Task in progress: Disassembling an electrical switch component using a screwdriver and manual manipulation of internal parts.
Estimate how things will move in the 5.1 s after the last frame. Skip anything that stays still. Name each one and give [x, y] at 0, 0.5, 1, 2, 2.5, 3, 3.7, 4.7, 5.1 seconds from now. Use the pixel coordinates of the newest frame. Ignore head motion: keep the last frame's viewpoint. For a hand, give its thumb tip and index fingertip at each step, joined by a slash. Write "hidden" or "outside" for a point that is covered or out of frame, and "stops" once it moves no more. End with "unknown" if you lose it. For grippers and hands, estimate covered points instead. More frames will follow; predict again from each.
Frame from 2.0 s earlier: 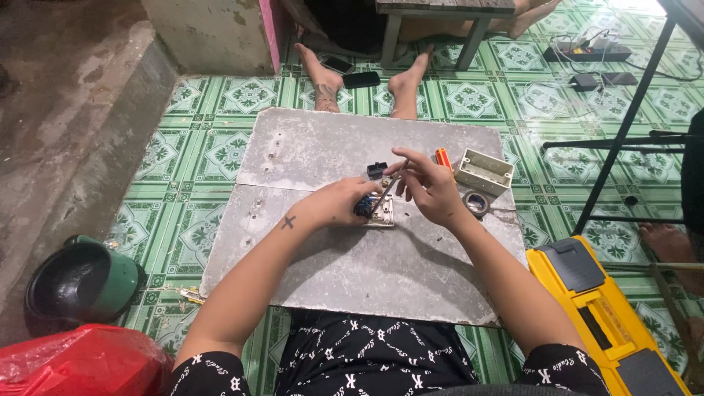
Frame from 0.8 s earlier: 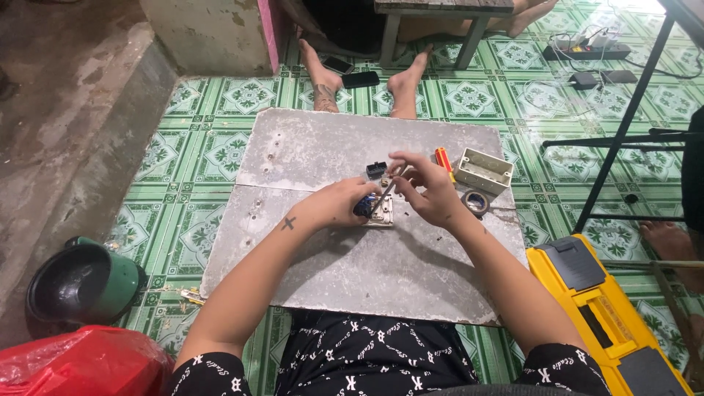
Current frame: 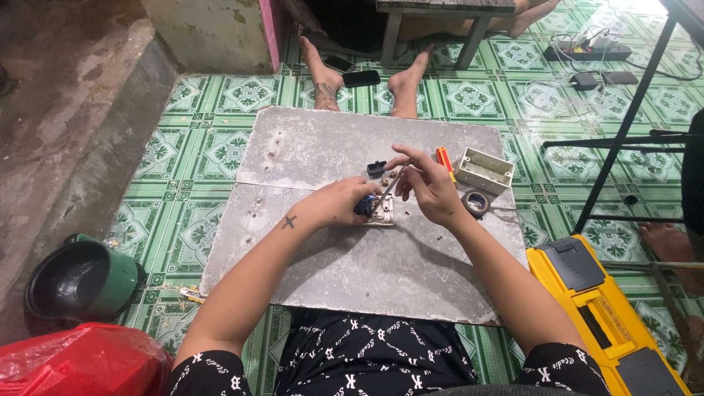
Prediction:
metal screwdriver shaft: [386, 191] [387, 191] [393, 180] stops
left hand: [364, 224]/[376, 196] [377, 222]/[387, 187] [395, 203]/[389, 192] [391, 198]/[398, 172] [388, 202]/[396, 173] [389, 201]/[396, 170] [389, 202]/[398, 170] [387, 202]/[394, 148] [386, 199]/[396, 148]
right hand: [408, 167]/[394, 147] [405, 171]/[397, 140] [399, 178]/[394, 147] [392, 184]/[383, 170] [386, 185]/[384, 177] [388, 185]/[384, 177] [386, 187]/[382, 178] [385, 188]/[382, 180] [381, 190]/[381, 183]

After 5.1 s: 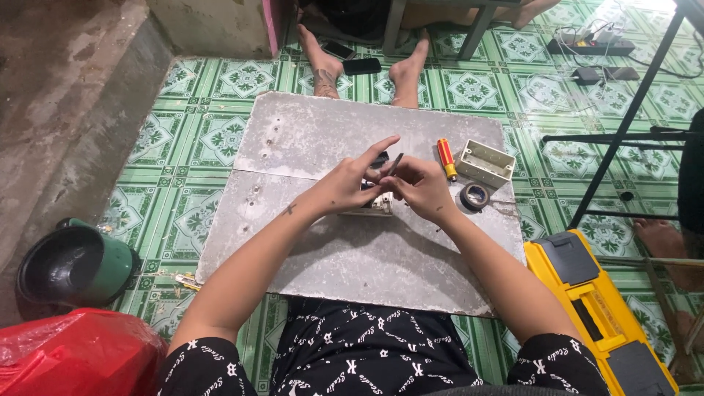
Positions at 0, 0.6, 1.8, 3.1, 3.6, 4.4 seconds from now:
metal screwdriver shaft: [394, 167] [393, 169] [412, 157] [403, 163] [407, 169] [408, 167]
left hand: [387, 189]/[399, 137] [389, 192]/[407, 155] [384, 202]/[398, 182] [387, 190]/[384, 189] [388, 190]/[386, 186] [387, 185]/[389, 179]
right hand: [383, 180]/[382, 173] [382, 181]/[389, 178] [398, 168]/[404, 167] [393, 172]/[385, 162] [395, 170]/[384, 160] [398, 167]/[387, 170]

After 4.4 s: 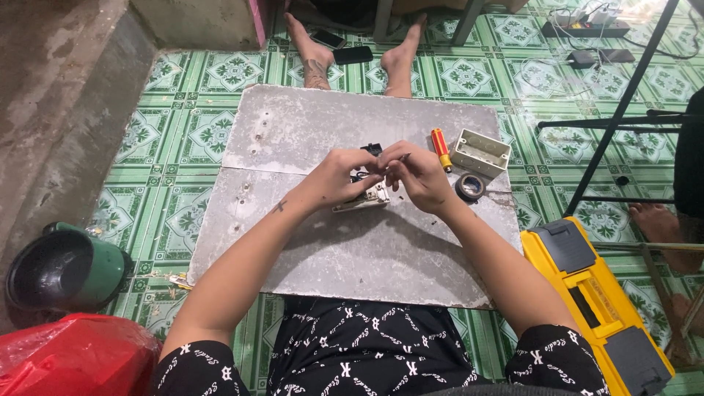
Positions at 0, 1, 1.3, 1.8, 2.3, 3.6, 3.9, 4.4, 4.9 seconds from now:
white switch plate with black module and blue wires: [364, 194] [359, 192] [358, 199] [349, 201] [349, 201] [356, 203] stops
metal screwdriver shaft: [400, 161] [403, 149] stops
left hand: [379, 180]/[382, 173] [366, 159]/[349, 170] [364, 160]/[354, 170] [367, 160]/[372, 170] [356, 146]/[361, 167] [369, 160]/[370, 175] [366, 178]/[375, 170] [372, 206]/[380, 172] [358, 210]/[371, 180]
right hand: [390, 161]/[379, 164] [400, 170]/[390, 161] [403, 178]/[394, 168] [402, 182]/[394, 174] [374, 185]/[366, 173] [371, 199]/[372, 191] [375, 201]/[375, 190] [379, 198]/[376, 187] [377, 193]/[375, 184]

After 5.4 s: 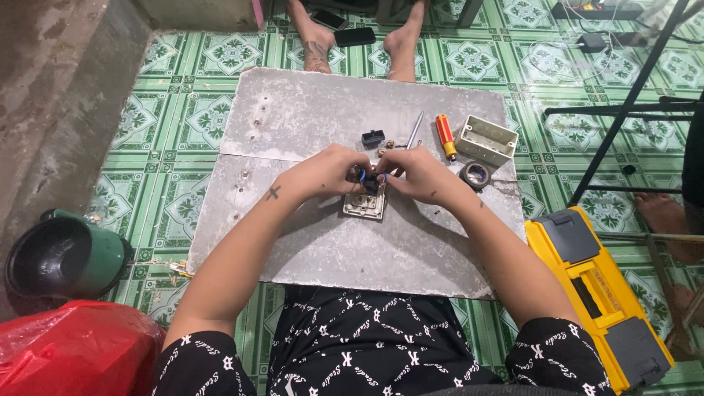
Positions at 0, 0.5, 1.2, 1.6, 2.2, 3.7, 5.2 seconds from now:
left hand: [359, 192]/[369, 174] [362, 193]/[369, 178] [361, 193]/[367, 179] [356, 192]/[366, 178] [358, 192]/[367, 178] [362, 195]/[382, 163] [360, 197]/[382, 164]
right hand: [381, 179]/[379, 173] [381, 182]/[378, 172] [384, 184]/[374, 181] [384, 187]/[375, 184] [391, 186]/[383, 182] [375, 200]/[378, 191] [389, 188]/[382, 185]

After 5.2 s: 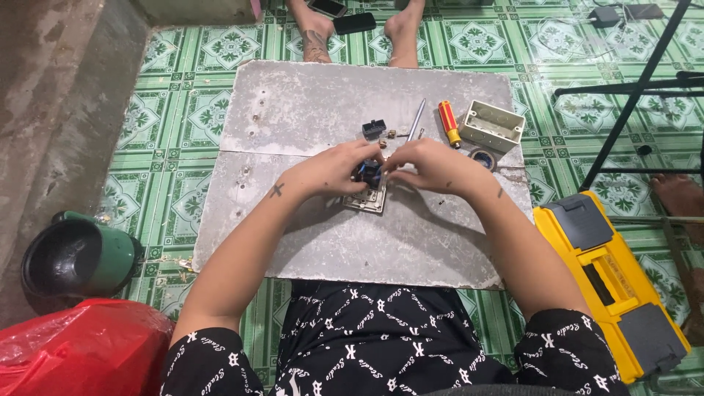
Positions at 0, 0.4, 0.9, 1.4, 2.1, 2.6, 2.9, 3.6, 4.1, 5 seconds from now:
white switch plate with black module and blue wires: [367, 185] [369, 184] [369, 184] [370, 183] [375, 185] [380, 183] [384, 172] [385, 164] stops
left hand: [361, 188]/[384, 154] [363, 194]/[382, 161] [361, 197]/[382, 160] [368, 196]/[383, 161] [373, 201]/[383, 165] [384, 194]/[387, 159] [394, 182]/[393, 150] [392, 173]/[390, 143] stops
right hand: [390, 178]/[383, 176] [407, 177]/[405, 174] [407, 182]/[408, 180] [408, 183]/[406, 182] [404, 188]/[404, 183] [403, 169]/[406, 163] [406, 159]/[407, 153] [409, 138]/[407, 137] [409, 135]/[405, 131] [407, 144]/[400, 139]

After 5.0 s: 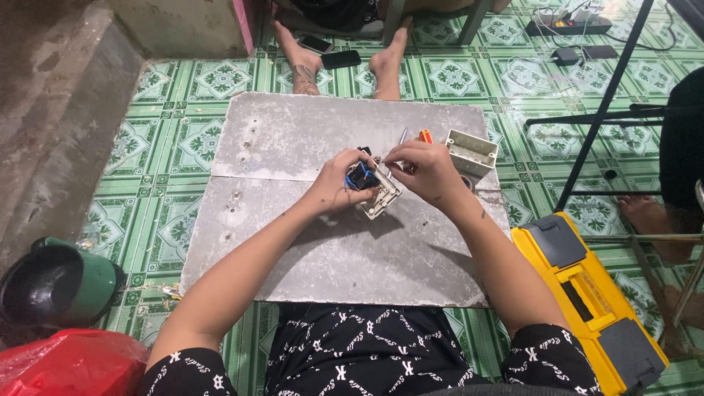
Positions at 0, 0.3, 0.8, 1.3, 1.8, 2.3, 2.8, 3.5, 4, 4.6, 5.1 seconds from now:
white switch plate with black module and blue wires: [370, 187] [369, 187] [365, 185] [365, 186] [366, 187] [365, 187] [364, 186] [367, 185] [367, 181] [368, 178] [355, 159]
left hand: [377, 193]/[372, 166] [378, 194]/[371, 168] [378, 192]/[365, 167] [378, 193]/[365, 168] [379, 192]/[366, 169] [377, 192]/[366, 169] [378, 192]/[366, 168] [378, 191]/[367, 165] [380, 185]/[366, 163] [379, 181]/[365, 161] [364, 161]/[349, 145]
right hand: [391, 167]/[385, 163] [384, 173]/[379, 171] [381, 184]/[379, 180] [381, 185]/[380, 178] [380, 183]/[378, 178] [380, 183]/[381, 177] [380, 184]/[379, 180] [382, 184]/[383, 178] [383, 184]/[388, 175] [384, 174]/[386, 166] [400, 152]/[400, 145]

